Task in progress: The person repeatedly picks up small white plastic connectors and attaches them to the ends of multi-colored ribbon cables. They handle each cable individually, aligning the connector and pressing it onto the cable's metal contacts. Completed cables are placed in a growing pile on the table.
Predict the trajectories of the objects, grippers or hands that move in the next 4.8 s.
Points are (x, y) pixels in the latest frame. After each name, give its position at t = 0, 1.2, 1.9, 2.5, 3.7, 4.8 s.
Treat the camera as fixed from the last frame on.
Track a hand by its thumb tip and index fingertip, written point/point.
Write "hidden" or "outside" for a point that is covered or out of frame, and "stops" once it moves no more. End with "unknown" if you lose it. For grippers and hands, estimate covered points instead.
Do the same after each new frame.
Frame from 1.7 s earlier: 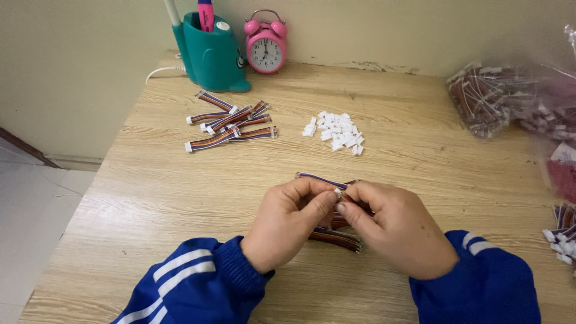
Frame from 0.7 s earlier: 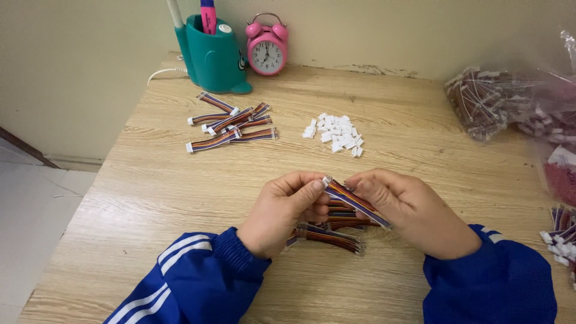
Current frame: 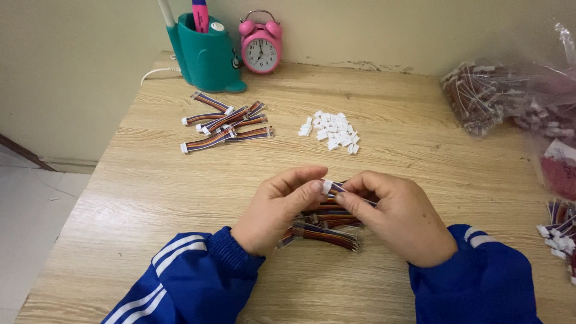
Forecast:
multi-colored ribbon cable with white connector: (351, 195) (336, 191) (339, 134) (370, 136) (371, 133) (367, 143)
left hand: (321, 186)/(325, 173) (320, 178)/(324, 186) (304, 140)/(310, 144) (368, 155)/(364, 161) (364, 149)/(357, 163) (372, 148)/(368, 160)
right hand: (341, 197)/(338, 193) (341, 196)/(333, 194) (381, 132)/(368, 147) (405, 110)/(397, 124) (398, 119)/(388, 131) (375, 141)/(376, 151)

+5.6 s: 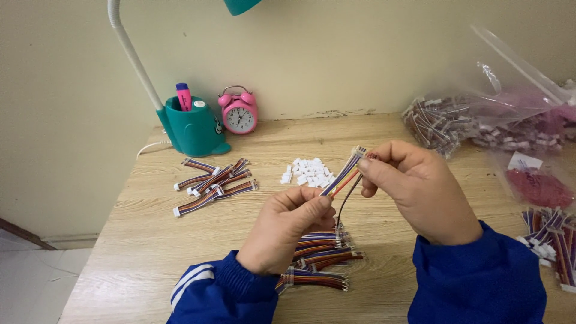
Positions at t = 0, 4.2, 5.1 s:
multi-colored ribbon cable with white connector: (342, 178) (318, 188) (332, 180)
left hand: (327, 199)/(327, 207) (282, 204)/(285, 187) (313, 189)/(314, 194)
right hand: (361, 163)/(361, 176) (330, 202)/(332, 170) (357, 163)/(356, 146)

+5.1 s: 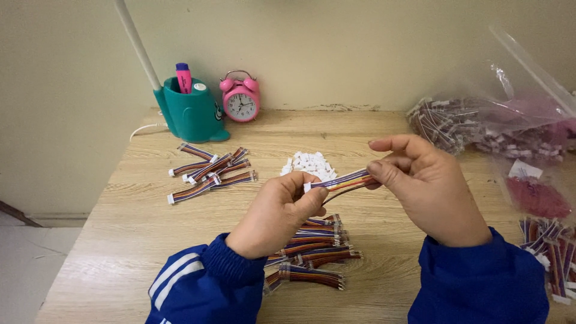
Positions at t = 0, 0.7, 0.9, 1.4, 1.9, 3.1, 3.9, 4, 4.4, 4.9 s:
multi-colored ribbon cable with white connector: (343, 183) (334, 186) (328, 190) (328, 185) (331, 177) (336, 182) (333, 183) (333, 183) (329, 196) (314, 202)
left hand: (323, 190)/(324, 195) (320, 189)/(319, 197) (321, 193)/(318, 202) (322, 184)/(315, 197) (323, 187)/(319, 195) (314, 183)/(312, 191) (314, 180)/(315, 188) (315, 179)/(316, 185) (308, 186)/(311, 187) (289, 198)/(299, 188)
right hand: (371, 167)/(371, 149) (346, 193)/(341, 185) (331, 196)/(328, 193) (329, 190)/(327, 185) (331, 188)/(329, 184) (331, 190)/(331, 191) (328, 186)/(332, 191) (328, 186)/(333, 193) (322, 200)/(324, 201) (313, 225)/(313, 229)

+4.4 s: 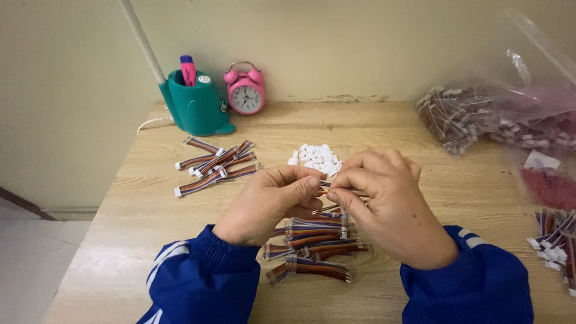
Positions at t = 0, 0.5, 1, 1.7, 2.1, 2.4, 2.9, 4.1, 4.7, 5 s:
multi-colored ribbon cable with white connector: (337, 189) (322, 195) (323, 201) (324, 202) (326, 203) (326, 206) stops
left hand: (316, 179)/(319, 180) (296, 191)/(306, 181) (301, 199)/(313, 190) (304, 201)/(313, 194) (307, 203)/(314, 195) stops
right hand: (330, 193)/(332, 194) (321, 218)/(321, 222) (324, 206)/(329, 212) (328, 204)/(333, 215) (330, 205)/(335, 216) (329, 211)/(336, 221) stops

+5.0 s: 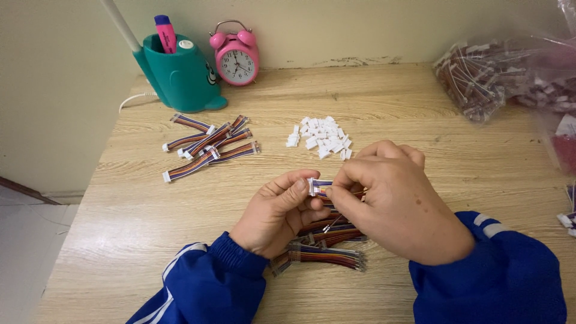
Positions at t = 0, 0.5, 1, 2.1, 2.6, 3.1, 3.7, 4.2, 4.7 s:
multi-colored ribbon cable with white connector: (328, 187) (329, 188) (329, 187) (325, 182) (328, 181) (329, 182) (338, 179) (324, 188) (325, 188)
right hand: (337, 191)/(341, 204) (336, 188)/(340, 203) (337, 188)/(344, 206) (329, 184)/(338, 196) (329, 184)/(333, 195) (329, 184)/(334, 194) (331, 186)/(337, 178) (319, 192)/(322, 198) (320, 194)/(324, 203)

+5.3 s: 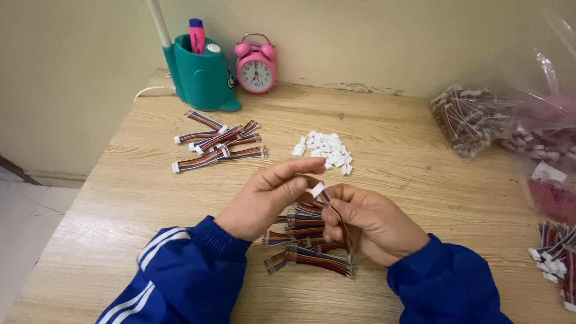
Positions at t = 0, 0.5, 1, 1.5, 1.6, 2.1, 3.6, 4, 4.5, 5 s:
multi-colored ribbon cable with white connector: (328, 202) (338, 192) (342, 198) (338, 203) (338, 204) (343, 208) (346, 222) (348, 222) (338, 187) (346, 180)
left hand: (309, 186)/(325, 169) (309, 176)/(313, 173) (323, 188)/(329, 183) (324, 190)/(332, 186) (324, 190)/(331, 185) (325, 190)/(329, 186) (326, 195)/(332, 194) (330, 197)/(334, 195) (302, 170)/(308, 165) (332, 188)/(335, 187)
right hand: (332, 206)/(329, 207) (362, 180)/(357, 172) (334, 195)/(336, 193) (336, 198)/(335, 200) (335, 197)/(332, 200) (336, 199)/(339, 208) (336, 205)/(338, 214) (338, 205)/(343, 215) (358, 183)/(345, 181) (355, 190)/(358, 169)

